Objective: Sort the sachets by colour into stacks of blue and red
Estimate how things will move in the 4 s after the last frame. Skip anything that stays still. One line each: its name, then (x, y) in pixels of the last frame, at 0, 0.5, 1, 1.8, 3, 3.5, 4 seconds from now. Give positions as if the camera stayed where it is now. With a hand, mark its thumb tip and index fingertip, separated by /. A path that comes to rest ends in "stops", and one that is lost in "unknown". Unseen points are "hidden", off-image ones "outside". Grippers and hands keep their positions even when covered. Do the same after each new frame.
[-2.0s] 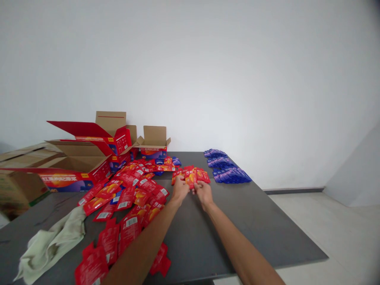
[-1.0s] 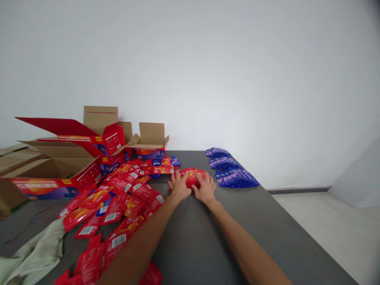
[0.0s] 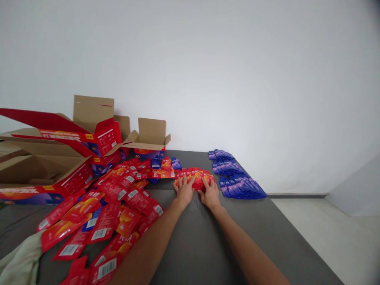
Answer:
row of overlapping red sachets: (195, 179) (195, 175) (195, 174) (195, 165) (193, 154) stops
left hand: (193, 189)/(194, 177) (192, 184)/(194, 172) (192, 181)/(195, 171) (191, 169)/(194, 161) (190, 157)/(192, 149) (184, 159)/(181, 152) (184, 174)/(178, 167)
right hand: (200, 191)/(204, 178) (204, 185)/(204, 174) (206, 183)/(204, 174) (204, 170)/(202, 163) (200, 157)/(200, 150) (201, 156)/(201, 147) (197, 171)/(197, 161)

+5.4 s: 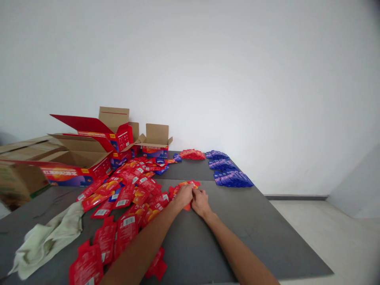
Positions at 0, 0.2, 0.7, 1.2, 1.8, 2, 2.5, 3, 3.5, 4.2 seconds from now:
red sachet: (186, 204) (187, 201) (188, 205) (191, 201) (180, 185) (184, 185) (193, 185) stops
red sachet: (174, 192) (173, 191) (182, 213) (185, 214) (182, 211) (182, 211) (182, 211) (182, 211) (184, 194) (189, 185)
left hand: (190, 189)/(195, 187) (187, 188)/(188, 186) (187, 196)/(194, 190) (195, 199)/(190, 195) (178, 184)/(179, 182) (179, 187)/(181, 184) (188, 191)/(191, 193) (180, 196)/(182, 191) (190, 205)/(187, 197) (190, 196)/(194, 190)
right hand: (194, 194)/(190, 192) (195, 196)/(192, 194) (200, 194)/(198, 188) (202, 198)/(198, 190) (200, 197)/(196, 192) (199, 197)/(196, 191) (194, 197)/(190, 188) (197, 203)/(191, 190) (197, 199)/(192, 190) (199, 198)/(195, 187)

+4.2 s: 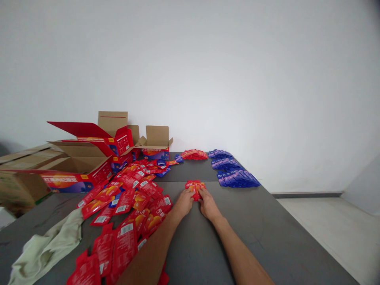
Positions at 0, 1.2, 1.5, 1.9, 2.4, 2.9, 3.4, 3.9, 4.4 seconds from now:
red sachet: hidden hidden hidden hidden (188, 191) (188, 182) (186, 186) stops
left hand: (192, 200)/(196, 193) (197, 194)/(199, 190) (179, 197)/(180, 192) (174, 194)/(177, 189) (185, 192)/(191, 191) (189, 191)/(184, 188) (185, 194)/(185, 188) stops
right hand: (202, 201)/(197, 190) (205, 194)/(201, 187) (199, 196)/(194, 189) (187, 195)/(183, 193) (192, 185)/(190, 190) (191, 189)/(193, 185) (195, 196)/(193, 187) (192, 196)/(194, 188) (194, 193)/(193, 188)

